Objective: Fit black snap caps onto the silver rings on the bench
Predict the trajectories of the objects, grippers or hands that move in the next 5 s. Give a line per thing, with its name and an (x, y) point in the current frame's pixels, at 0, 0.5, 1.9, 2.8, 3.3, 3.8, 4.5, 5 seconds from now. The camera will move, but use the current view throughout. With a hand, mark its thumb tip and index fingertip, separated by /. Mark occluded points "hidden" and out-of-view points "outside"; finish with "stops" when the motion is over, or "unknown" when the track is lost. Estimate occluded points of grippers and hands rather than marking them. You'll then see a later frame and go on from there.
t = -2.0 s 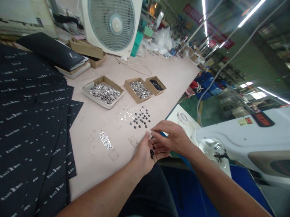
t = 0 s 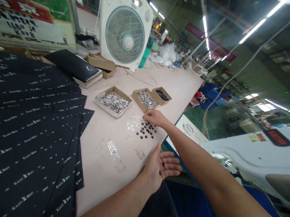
black snap cap: (144, 118) (144, 117) (138, 115) stops
black snap cap: hidden hidden hidden hidden hidden (161, 157) (141, 119) (143, 118)
right hand: (145, 117)/(145, 119) (145, 117)/(146, 118) (139, 113)/(139, 115) (143, 110)/(143, 115) (167, 168)/(163, 166) (165, 156)/(164, 159) (143, 118)/(143, 121) (145, 117)/(145, 120)

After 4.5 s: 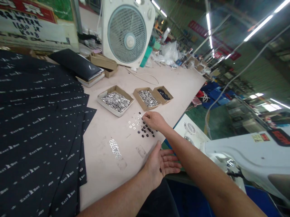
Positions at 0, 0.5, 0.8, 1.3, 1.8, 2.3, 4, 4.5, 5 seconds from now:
black snap cap: (160, 170) (161, 170) (160, 168) (156, 149) (152, 131) (141, 125) hidden hidden hidden
right hand: (144, 117)/(144, 120) (147, 116)/(146, 119) (161, 147)/(159, 148) (162, 171)/(162, 174) (154, 132)/(154, 134) (143, 125)/(143, 126) (167, 93)/(163, 93) (165, 100)/(162, 98) (167, 96)/(166, 95)

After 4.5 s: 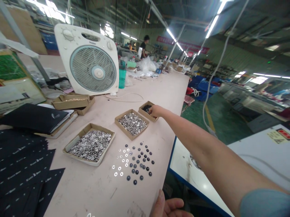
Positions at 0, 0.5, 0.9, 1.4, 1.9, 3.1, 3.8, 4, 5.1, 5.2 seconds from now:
black snap cap: hidden (151, 110) (159, 157) outside (167, 207) (170, 201) (125, 150) (124, 149) hidden hidden
right hand: (152, 116)/(148, 115) (152, 112)/(150, 112) (160, 159)/(158, 155) outside (174, 212)/(165, 208) (171, 202)/(174, 203) (127, 149)/(127, 152) (127, 149)/(128, 152) (155, 186)/(153, 184) (166, 216)/(161, 211)

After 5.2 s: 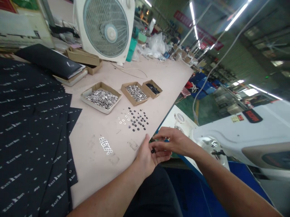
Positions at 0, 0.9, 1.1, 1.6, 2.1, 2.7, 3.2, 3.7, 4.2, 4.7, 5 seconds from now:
black snap cap: (154, 150) hidden hidden (154, 145) (131, 108) (128, 109) (127, 108) (123, 108) stops
right hand: (155, 142)/(153, 140) (157, 153)/(156, 153) (157, 154)/(155, 153) (159, 146)/(159, 148) (133, 108)/(131, 110) (128, 108)/(128, 109) (129, 107)/(128, 108) (125, 107)/(123, 108) (125, 107)/(125, 108) (146, 125)/(145, 126) (154, 153)/(151, 152)

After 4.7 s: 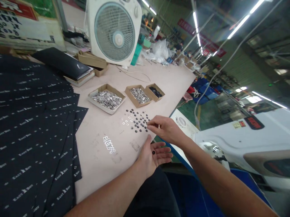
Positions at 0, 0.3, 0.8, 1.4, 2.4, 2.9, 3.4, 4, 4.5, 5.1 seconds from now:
black snap cap: (154, 153) (153, 154) (143, 123) (132, 115) hidden hidden hidden hidden hidden hidden
black snap cap: hidden hidden hidden hidden hidden (158, 91) (164, 112) hidden hidden (155, 153)
right hand: (148, 127)/(148, 128) (156, 156)/(153, 154) (145, 123)/(145, 125) (134, 113)/(134, 114) (160, 93)/(158, 92) (158, 93)/(157, 94) (166, 113)/(163, 113) (159, 159)/(153, 159) (157, 159)/(157, 160) (158, 157)/(160, 159)

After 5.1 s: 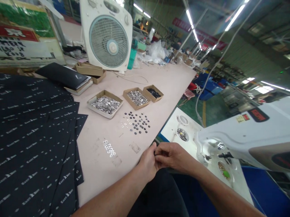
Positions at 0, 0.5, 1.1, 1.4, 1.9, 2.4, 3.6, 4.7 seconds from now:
black snap cap: (155, 153) (154, 149) (154, 149) (157, 144) (159, 142) (151, 130) (132, 118) (130, 122)
right hand: (158, 157)/(159, 159) (156, 150)/(155, 151) (157, 149)/(155, 152) (161, 144)/(159, 147) (162, 143)/(161, 146) (153, 130)/(153, 133) (134, 118)/(134, 121) (132, 122)/(132, 123)

